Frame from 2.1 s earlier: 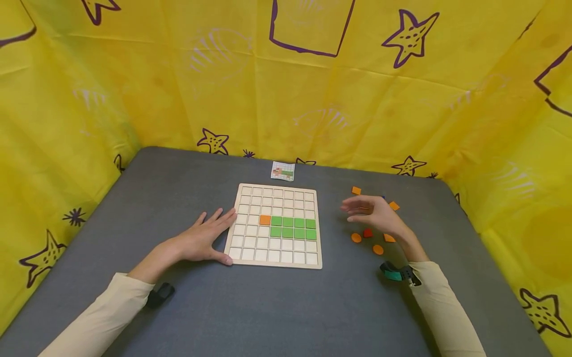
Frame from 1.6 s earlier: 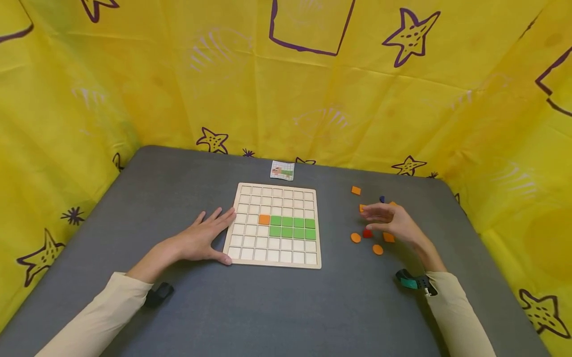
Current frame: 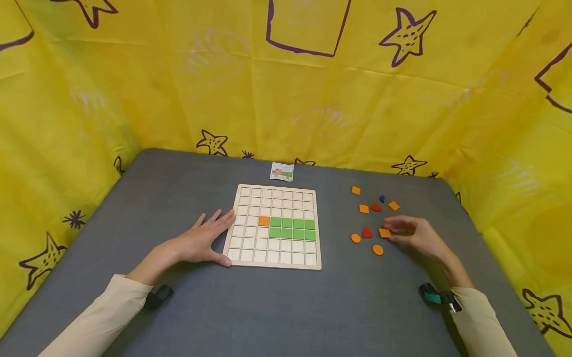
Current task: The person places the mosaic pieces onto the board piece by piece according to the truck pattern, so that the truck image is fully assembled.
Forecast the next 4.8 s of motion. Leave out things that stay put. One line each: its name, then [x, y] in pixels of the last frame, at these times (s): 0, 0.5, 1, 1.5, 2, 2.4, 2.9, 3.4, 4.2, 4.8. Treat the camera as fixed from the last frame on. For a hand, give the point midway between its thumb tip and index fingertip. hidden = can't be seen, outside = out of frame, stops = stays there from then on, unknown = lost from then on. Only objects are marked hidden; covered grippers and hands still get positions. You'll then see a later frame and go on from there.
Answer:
orange square tile: [384, 233] [370, 223] [348, 211] [328, 206] [310, 204] [299, 204] [284, 203] [268, 206] [265, 210] [265, 211]
right hand: [385, 231] [372, 223] [351, 214] [328, 207] [310, 204] [298, 204] [282, 202] [266, 206] [260, 209] [270, 204]

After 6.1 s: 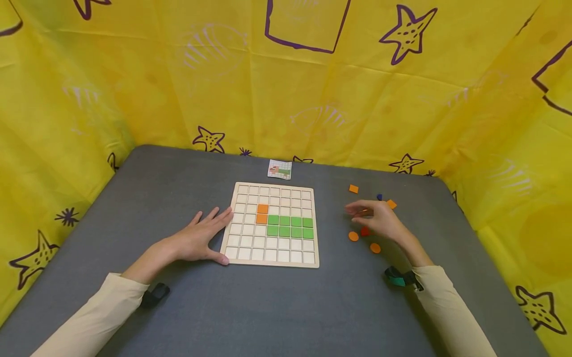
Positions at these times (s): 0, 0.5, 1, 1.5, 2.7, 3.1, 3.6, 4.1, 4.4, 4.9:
red quarter-circle tile: [365, 231] [365, 231] [365, 230] [362, 222] [320, 208] [305, 206] [281, 202] [268, 203] [259, 203] [251, 208]
right hand: [347, 216] [360, 226] [362, 229] [359, 221] [317, 208] [301, 207] [277, 202] [263, 203] [253, 202] [244, 206]

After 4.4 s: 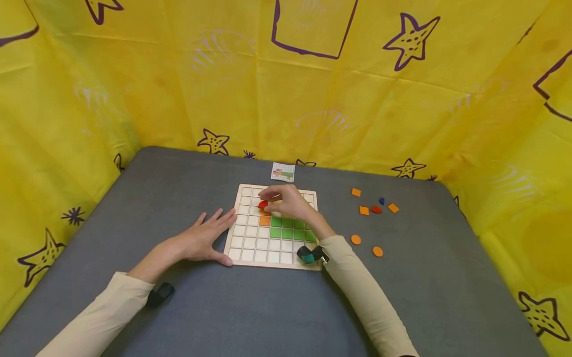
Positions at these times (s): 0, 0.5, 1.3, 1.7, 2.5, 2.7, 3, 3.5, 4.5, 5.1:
red quarter-circle tile: [376, 209] [376, 209] [376, 209] [376, 209] [376, 209] [376, 209] [376, 209] [376, 209] [371, 214] [356, 204]
right hand: [257, 204] [248, 208] [261, 206] [278, 206] [336, 197] [350, 198] [366, 200] [374, 206] [368, 214] [354, 204]

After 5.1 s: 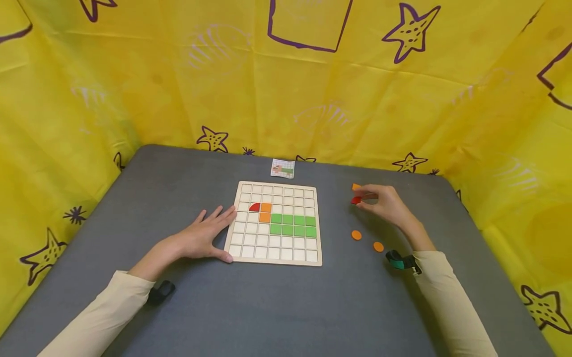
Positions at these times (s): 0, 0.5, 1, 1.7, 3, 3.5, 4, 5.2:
red quarter-circle tile: [356, 200] [335, 197] [316, 199] [295, 203] [259, 209] [244, 213] stops
right hand: [354, 200] [332, 198] [312, 200] [291, 204] [252, 209] [236, 213] [233, 215] [254, 211]

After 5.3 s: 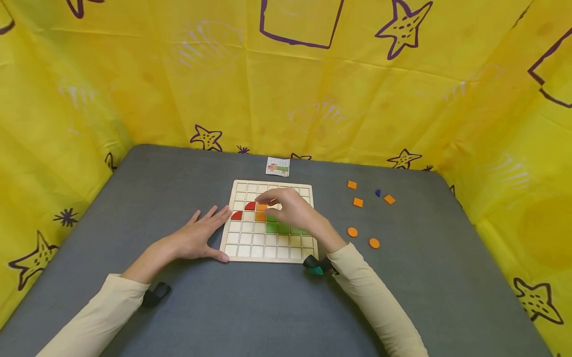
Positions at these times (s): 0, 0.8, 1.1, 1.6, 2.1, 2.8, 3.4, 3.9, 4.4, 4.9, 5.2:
orange square tile: [357, 202] [357, 202] [357, 202] [357, 202] [357, 202] [358, 202] [351, 200] [332, 202] [315, 210] [301, 211] [291, 215]
right hand: [257, 208] [293, 198] [306, 196] [330, 193] [347, 194] [355, 202] [348, 200] [329, 203] [310, 210] [296, 213] [287, 216]

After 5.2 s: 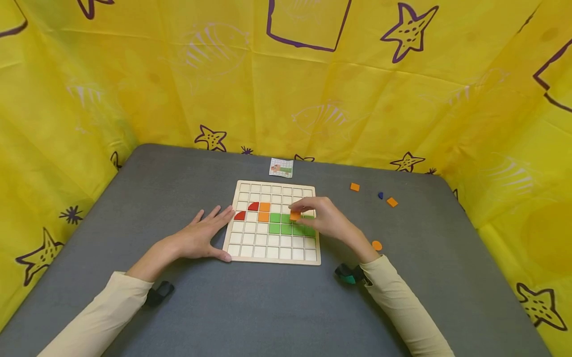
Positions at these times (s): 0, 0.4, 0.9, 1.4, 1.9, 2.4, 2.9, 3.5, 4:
orange square tile: [295, 216] [281, 221] [264, 226] stops
right hand: [290, 217] [275, 223] [257, 228] [254, 230] [268, 218] [298, 196] [322, 188] [345, 184] [353, 185]

